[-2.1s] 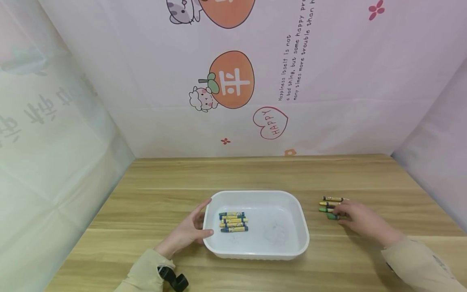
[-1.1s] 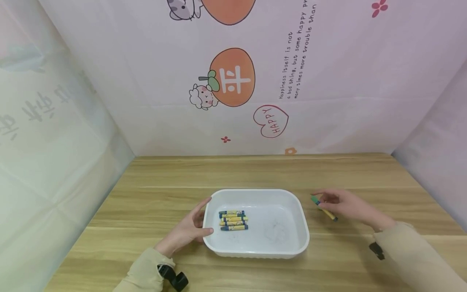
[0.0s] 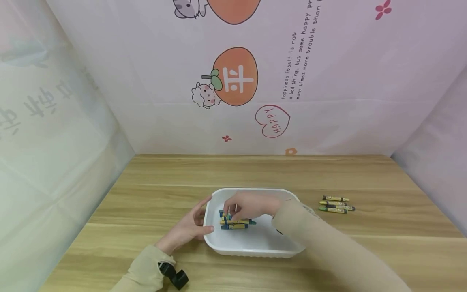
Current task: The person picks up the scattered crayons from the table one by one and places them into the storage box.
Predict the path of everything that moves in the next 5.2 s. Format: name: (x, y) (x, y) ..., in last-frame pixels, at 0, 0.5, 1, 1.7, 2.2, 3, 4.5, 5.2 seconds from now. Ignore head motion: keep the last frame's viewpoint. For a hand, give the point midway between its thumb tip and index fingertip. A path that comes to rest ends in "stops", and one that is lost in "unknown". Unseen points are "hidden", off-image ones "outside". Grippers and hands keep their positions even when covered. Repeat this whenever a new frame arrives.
teal green crayon: (242, 220) (238, 231) stops
light green crayon: (333, 209) (333, 209) (333, 209) (333, 209) (333, 209) (334, 212) (292, 194) (239, 217)
right hand: (233, 220) (230, 232) (235, 217) (304, 209) (333, 209) (337, 215) (291, 192) (240, 219)

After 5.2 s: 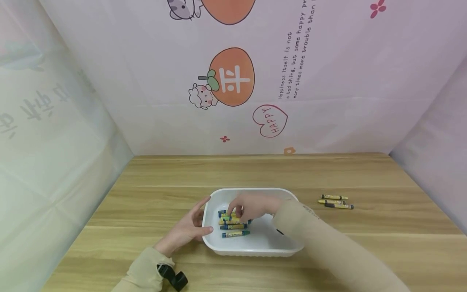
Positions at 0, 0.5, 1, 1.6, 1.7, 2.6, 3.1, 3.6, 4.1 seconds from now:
light green crayon: (238, 217) (233, 231) stops
right hand: (238, 220) (235, 224) (257, 201) (300, 196) (305, 196) (338, 202) (338, 209) (340, 212) (339, 212)

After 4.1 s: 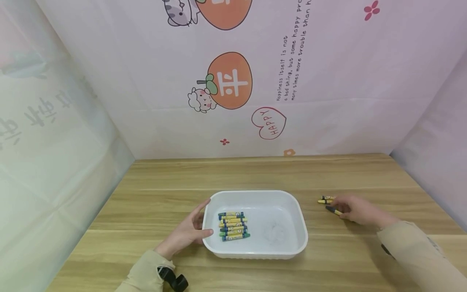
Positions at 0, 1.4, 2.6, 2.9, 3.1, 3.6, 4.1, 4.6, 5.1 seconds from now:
dark gray crayon: (339, 213) (239, 226) (238, 249) stops
right hand: (339, 213) (237, 226) (262, 207) (286, 197) (300, 197) (325, 200) (334, 202) (333, 204) (333, 206)

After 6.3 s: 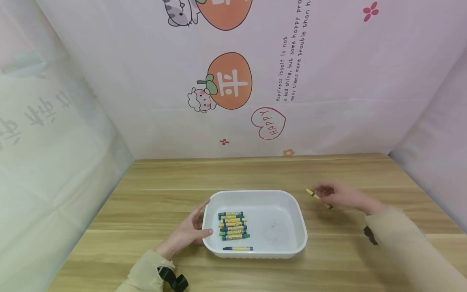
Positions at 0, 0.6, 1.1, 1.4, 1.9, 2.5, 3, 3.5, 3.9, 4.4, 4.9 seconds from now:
yellow crayon: (319, 198) (255, 202) (238, 228) (238, 246) stops
pale yellow crayon: (335, 198) (335, 198) (335, 198) (335, 198) (335, 198) (335, 198) (335, 198) (334, 198) (330, 205) (321, 200) (294, 193)
right hand: (318, 197) (255, 203) (238, 229) (239, 225) (254, 209) (305, 191) (326, 190) (327, 197) (326, 203) (314, 196) (289, 188)

